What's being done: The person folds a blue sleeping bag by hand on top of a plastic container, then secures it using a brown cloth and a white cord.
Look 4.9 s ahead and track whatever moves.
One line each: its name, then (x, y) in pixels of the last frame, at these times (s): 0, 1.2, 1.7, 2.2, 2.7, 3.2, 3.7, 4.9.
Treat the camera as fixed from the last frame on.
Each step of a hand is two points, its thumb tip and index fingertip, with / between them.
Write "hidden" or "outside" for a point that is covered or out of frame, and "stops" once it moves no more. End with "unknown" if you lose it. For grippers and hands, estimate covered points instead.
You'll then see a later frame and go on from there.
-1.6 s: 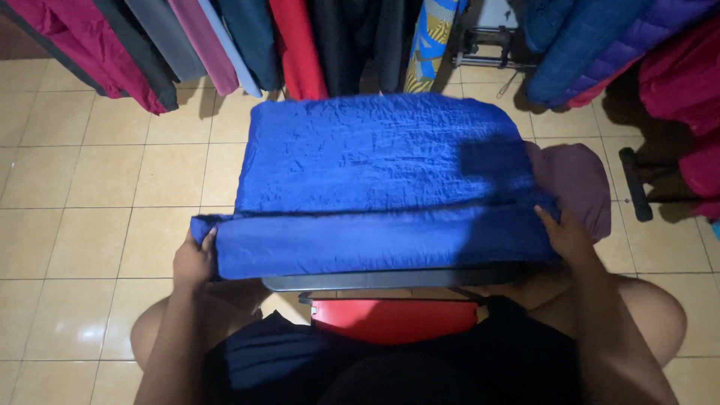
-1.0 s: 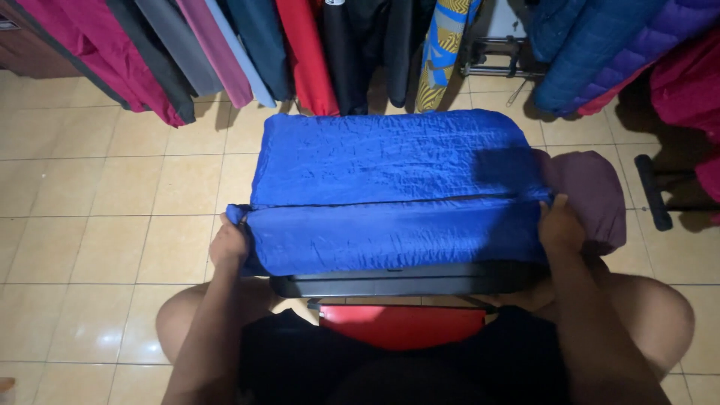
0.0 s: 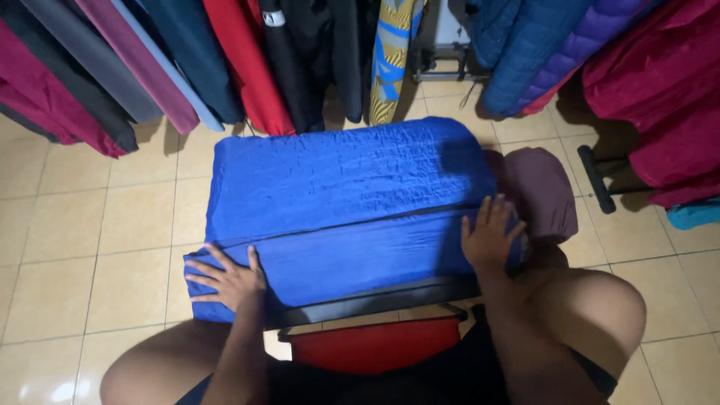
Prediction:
blue sleeping bag: (351, 216) (356, 221) (353, 226) (354, 224) (359, 228) (353, 226) (358, 234) (361, 234)
left hand: (251, 246)/(207, 244) (263, 244)/(237, 224) (270, 254)/(249, 233) (368, 263)/(361, 235) (232, 285)/(216, 258) (224, 269)/(206, 286) (219, 275)/(189, 263) (197, 285)/(210, 264)
right hand: (466, 217)/(488, 198) (446, 214)/(471, 193) (462, 226)/(477, 207) (366, 261)/(360, 233) (490, 221)/(516, 205) (511, 217)/(518, 234) (494, 236)/(502, 210) (462, 274)/(457, 249)

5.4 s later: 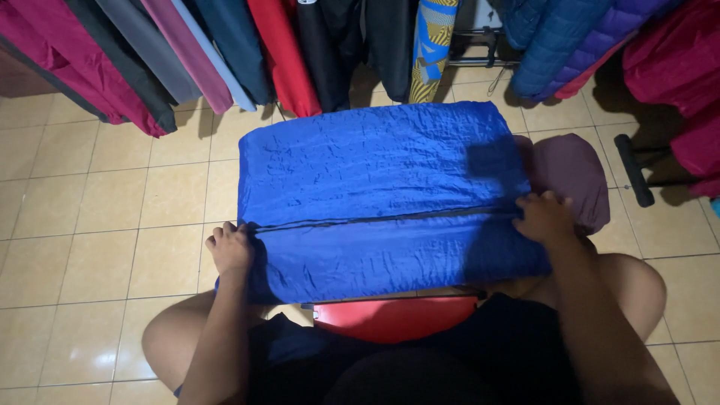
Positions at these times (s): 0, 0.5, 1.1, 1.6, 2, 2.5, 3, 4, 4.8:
blue sleeping bag: (382, 205) (383, 198) (380, 208) (382, 212) (386, 202) (378, 205) (385, 209) (386, 235) (387, 235)
left hand: (241, 239)/(246, 234) (378, 247)/(374, 220) (269, 162)/(265, 131) (250, 152)/(252, 147) (243, 143)/(242, 137) (226, 167)/(229, 154) (221, 180)/(221, 164) (238, 221)/(242, 198) (230, 218)/(238, 207)
right hand: (511, 221)/(516, 205) (428, 238)/(423, 210) (459, 134)/(454, 110) (482, 132)/(476, 119) (484, 128)/(483, 107) (480, 129)/(481, 116) (543, 147)/(531, 127) (551, 193)/(553, 171) (500, 186)/(514, 178)

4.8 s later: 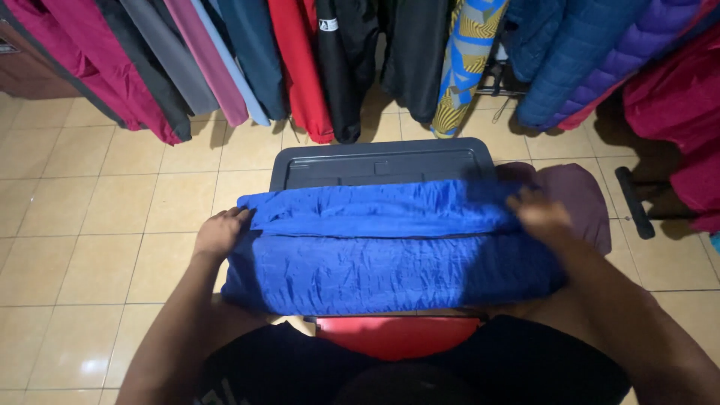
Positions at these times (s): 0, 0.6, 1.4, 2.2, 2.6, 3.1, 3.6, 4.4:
left hand: (239, 222)/(247, 212) (237, 233)/(245, 226) (287, 237)/(271, 220) (360, 208)/(344, 193) (276, 213)/(242, 209) (276, 211)/(244, 205) (318, 204)/(298, 189) (243, 224)/(244, 248)
right hand: (503, 206)/(517, 198) (517, 224)/(508, 218) (463, 233)/(467, 208) (394, 218)/(394, 195) (476, 209)/(485, 186) (483, 198)/(505, 180) (406, 210)/(409, 185) (513, 202)/(531, 216)

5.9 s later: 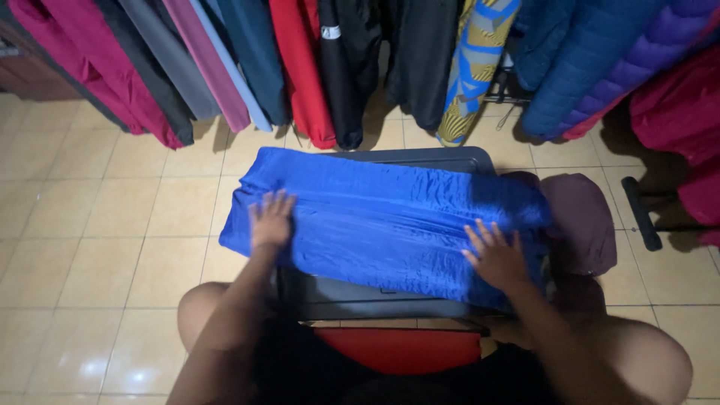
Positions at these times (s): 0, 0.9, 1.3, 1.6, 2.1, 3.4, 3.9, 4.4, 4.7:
left hand: (283, 216)/(295, 196) (469, 249)/(479, 227) (522, 251)/(524, 227) (516, 246)/(517, 232) (520, 236)/(518, 225) (457, 203)/(465, 198) (478, 228)/(482, 201) (449, 241)/(455, 232) (469, 228)/(464, 226)
right hand: (468, 250)/(467, 225) (514, 255)/(535, 248) (531, 240)/(534, 246) (541, 255)/(545, 265) (625, 253)/(617, 252) (509, 258)/(506, 242) (490, 252)/(492, 225) (522, 231)/(535, 213) (512, 235)/(538, 214)

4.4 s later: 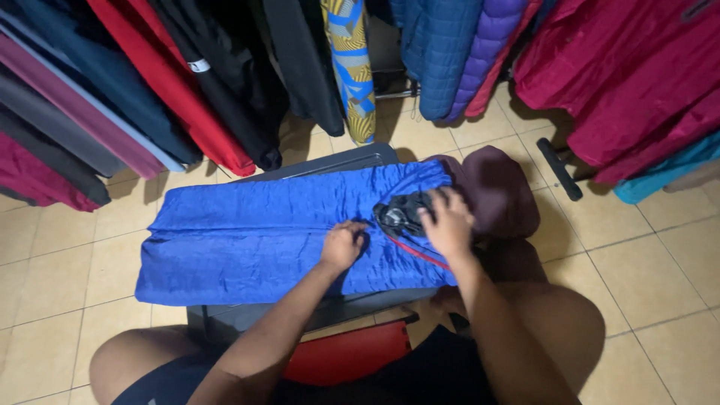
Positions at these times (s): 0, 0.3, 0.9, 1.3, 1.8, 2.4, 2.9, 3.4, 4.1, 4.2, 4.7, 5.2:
blue sleeping bag: (298, 234) (299, 233) (297, 233) (293, 235) (296, 234) (310, 245) (310, 240) (291, 248) (285, 238) (287, 239) (283, 243) (282, 243)
left hand: (363, 237)/(368, 227) (380, 220)/(380, 220) (384, 231)/(384, 223) (399, 217)/(401, 188) (387, 245)/(391, 217) (266, 246)/(266, 222) (212, 244)/(202, 222) (255, 217)/(252, 200) (429, 282)/(398, 245) (411, 277)/(396, 252) (378, 284)/(379, 266) (379, 259)/(348, 224)
right hand: (418, 212)/(428, 193) (412, 218)/(434, 192) (409, 230)/(433, 189) (406, 224)/(416, 199) (422, 208)/(452, 201) (426, 229)/(437, 209) (430, 230)/(453, 214) (405, 268)/(426, 246) (415, 240)/(425, 237) (416, 245)/(420, 239) (379, 240)/(385, 228) (375, 233)/(387, 230)

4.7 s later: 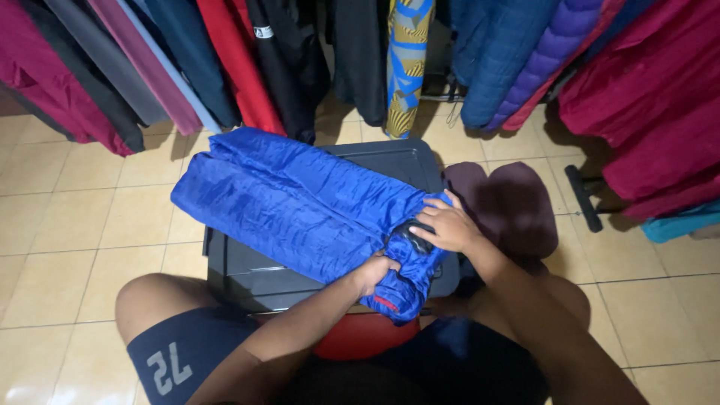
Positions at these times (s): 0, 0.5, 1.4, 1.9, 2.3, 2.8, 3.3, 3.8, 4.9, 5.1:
blue sleeping bag: (315, 217) (318, 216) (319, 212) (327, 210) (332, 209) (333, 216) (331, 220) (329, 221) (331, 211) (331, 211)
left hand: (399, 274)/(401, 257) (415, 247)/(387, 209) (401, 273)/(402, 256) (379, 290)/(352, 263) (327, 278)/(299, 258) (312, 287)/(308, 297) (317, 286)/(311, 288) (356, 323)/(341, 284) (310, 279)/(306, 285) (317, 280)/(318, 282)
right hand: (412, 230)/(418, 220) (406, 224)/(417, 224) (400, 253)/(399, 228) (381, 242)/(403, 248) (370, 240)/(392, 266) (347, 260)/(371, 280) (351, 264)/(375, 281) (354, 262)/(372, 277) (334, 314)/(334, 271) (336, 310)/(335, 268)

